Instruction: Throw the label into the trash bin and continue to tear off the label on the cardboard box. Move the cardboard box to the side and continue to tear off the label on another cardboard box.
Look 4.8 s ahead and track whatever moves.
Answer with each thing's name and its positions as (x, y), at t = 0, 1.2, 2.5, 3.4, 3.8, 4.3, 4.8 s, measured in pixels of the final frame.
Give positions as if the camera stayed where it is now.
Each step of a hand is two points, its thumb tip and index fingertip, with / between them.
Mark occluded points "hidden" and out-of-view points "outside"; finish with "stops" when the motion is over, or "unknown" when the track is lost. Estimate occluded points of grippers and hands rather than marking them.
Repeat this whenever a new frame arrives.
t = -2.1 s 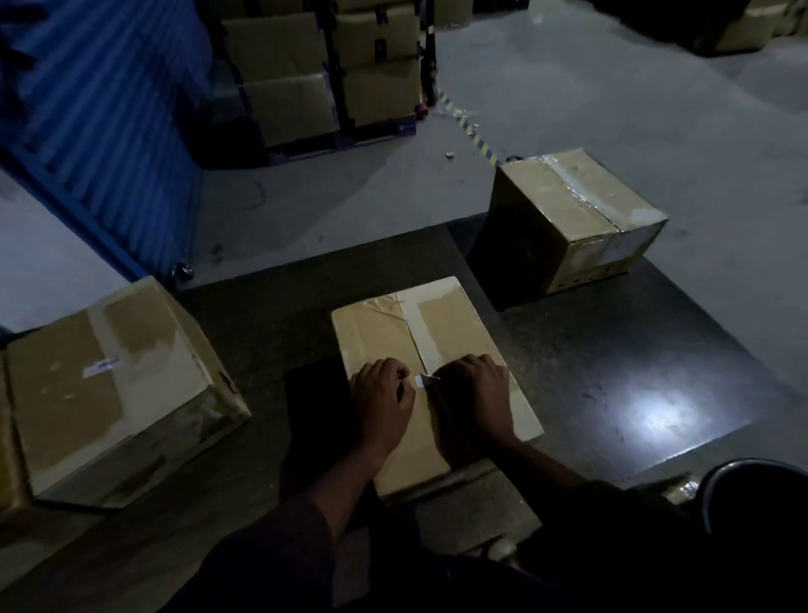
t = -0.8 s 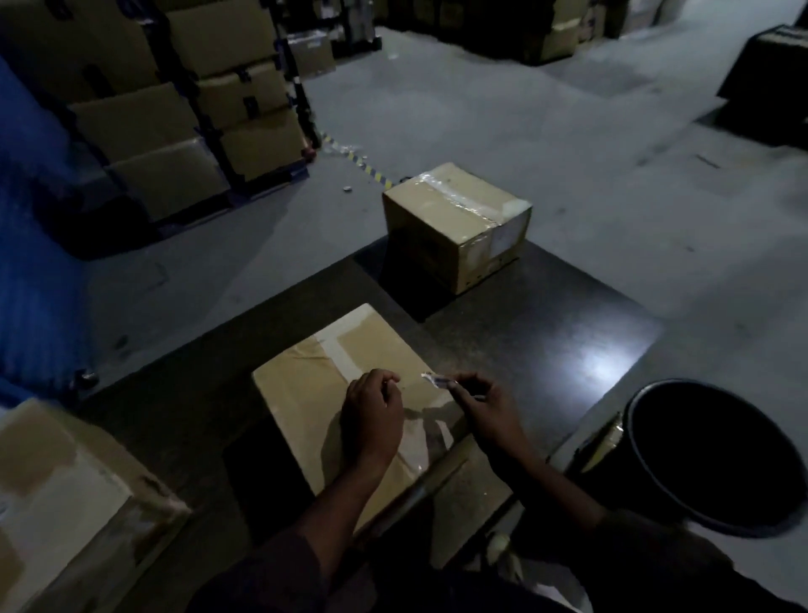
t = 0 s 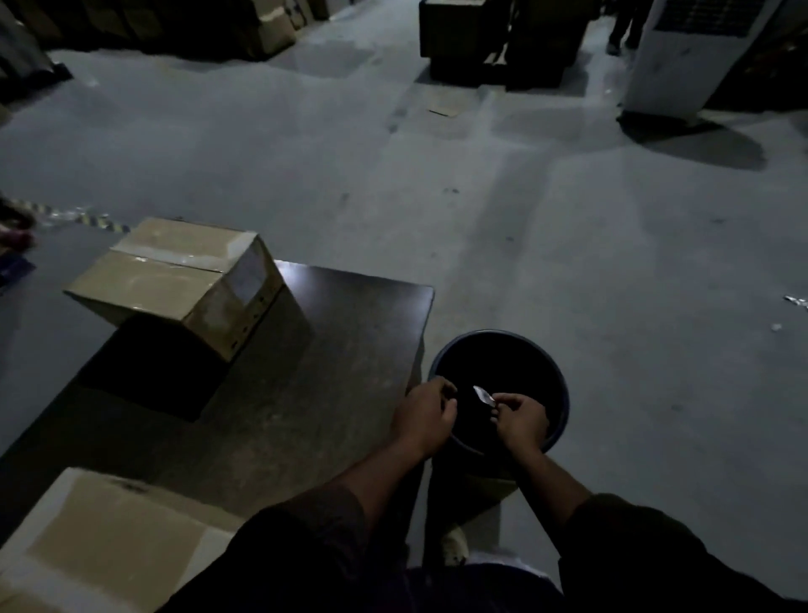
light tan cardboard box with pale tape: (101, 550) (101, 550) (130, 599) outside outside (20, 436) (61, 362)
small white label: (484, 396) (478, 427) hidden hidden hidden hidden hidden
left hand: (455, 399)/(454, 392) (472, 367)/(471, 359) outside outside outside (8, 478)/outside (52, 402)/outside
right hand: (497, 405)/(491, 401) (482, 376)/(482, 372) outside/(97, 606) (158, 584)/(147, 557) (170, 550)/(191, 513) (99, 379)/(117, 351) (126, 342)/(130, 333)

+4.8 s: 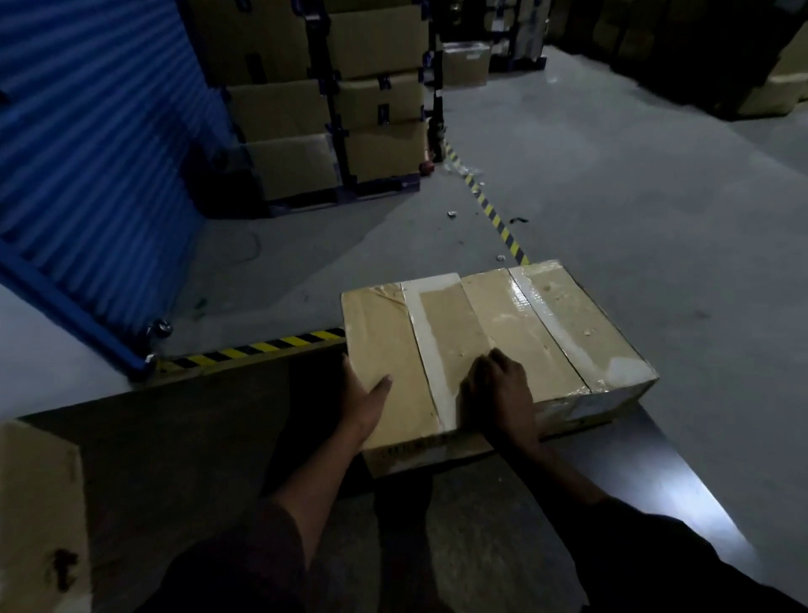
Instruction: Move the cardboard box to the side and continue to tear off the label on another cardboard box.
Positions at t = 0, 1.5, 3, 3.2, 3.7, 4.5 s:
left hand: (390, 379)/(348, 356) outside unknown
right hand: (468, 385)/(477, 382) outside unknown

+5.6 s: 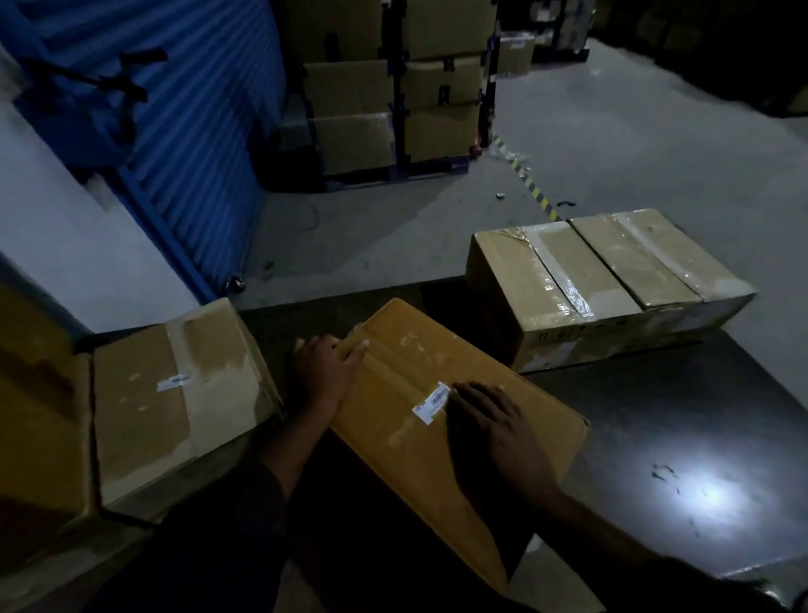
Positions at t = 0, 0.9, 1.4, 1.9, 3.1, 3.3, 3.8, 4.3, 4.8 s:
orange-brown cardboard box: (436, 430) (435, 459) (432, 460) (432, 463) (410, 455) (418, 460) stops
white barcode label: (432, 403) (430, 438) (431, 438) (431, 437) (422, 424) (421, 427) (415, 427) stops
left hand: (365, 338)/(340, 347) (403, 395)/(393, 386) (403, 395)/(392, 387) (402, 394)/(392, 387) (340, 434)/(272, 426) (354, 442)/(300, 423) (388, 400)/(377, 409) stops
right hand: (455, 429)/(450, 394) (440, 452)/(441, 417) (438, 456)/(435, 418) (440, 455)/(443, 413) (462, 371)/(466, 339) (452, 381)/(457, 352) (420, 436)/(425, 411) stops

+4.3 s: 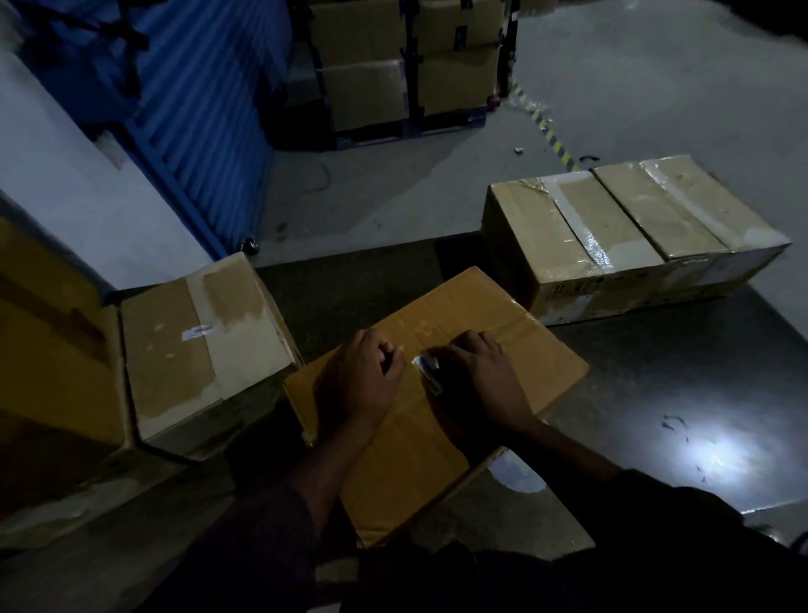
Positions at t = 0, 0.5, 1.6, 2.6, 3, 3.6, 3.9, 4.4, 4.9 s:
white barcode label: (428, 373) (428, 371) (417, 365) (416, 365) (412, 366) stops
left hand: (398, 347)/(389, 355) (397, 348)/(389, 357) (369, 377)/(336, 381) (384, 342)/(373, 360) stops
right hand: (432, 378)/(432, 354) (436, 375)/(435, 355) (452, 337)/(446, 310) (434, 367)/(436, 356) (428, 361)/(434, 351) (427, 368)/(428, 349) (426, 366)/(430, 354) (425, 369)/(429, 357) (426, 375)/(426, 359)

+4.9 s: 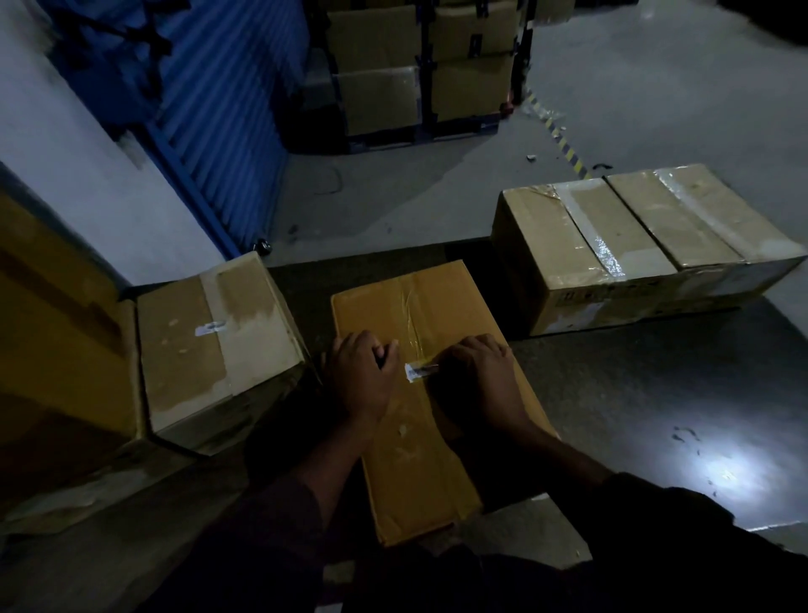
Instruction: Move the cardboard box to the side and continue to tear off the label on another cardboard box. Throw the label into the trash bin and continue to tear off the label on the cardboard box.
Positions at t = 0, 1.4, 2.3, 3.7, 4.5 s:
orange-brown cardboard box: (429, 399) (430, 399) (427, 397) (397, 361) (397, 361)
white barcode label: (419, 372) (417, 371) (474, 351) outside outside
left hand: (392, 342)/(379, 362) (394, 342)/(379, 363) (439, 351)/(423, 367) outside outside
right hand: (433, 377)/(434, 361) (423, 376)/(423, 367) (483, 357)/(480, 353) outside outside

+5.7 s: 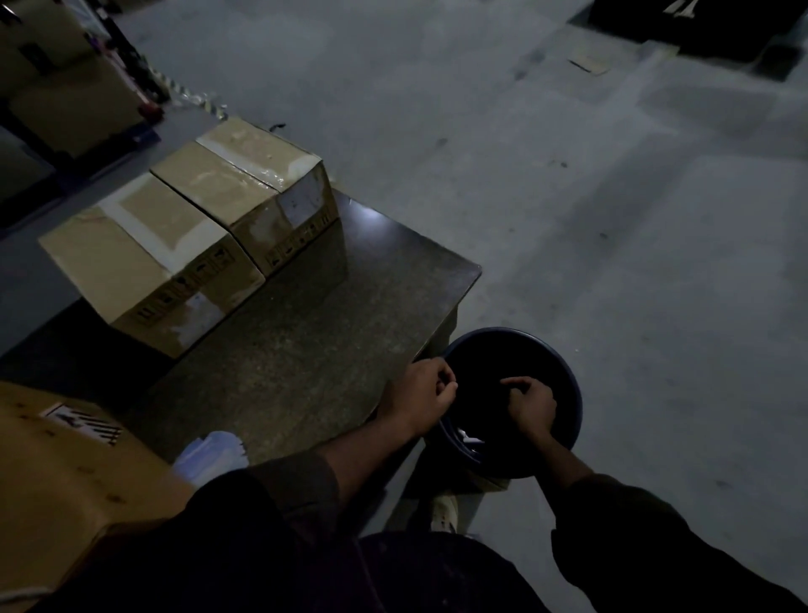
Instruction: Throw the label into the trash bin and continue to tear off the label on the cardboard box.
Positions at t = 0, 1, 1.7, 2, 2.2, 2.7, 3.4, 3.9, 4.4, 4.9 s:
orange-brown cardboard box: (69, 487) (69, 487) (105, 489) (103, 492) (97, 494) (44, 482) outside (169, 59) (197, 86) (159, 46)
left hand: (454, 382)/(452, 381) (128, 372)/(139, 369) outside outside outside outside outside (85, 7)/(74, 46) (128, 49)/(77, 60) (58, 96)/(14, 81)
right hand: (516, 396)/(501, 384) (159, 375)/(144, 378) outside outside outside outside outside (199, 8)/outside (196, 30)/(212, 43) (82, 110)/(48, 78)

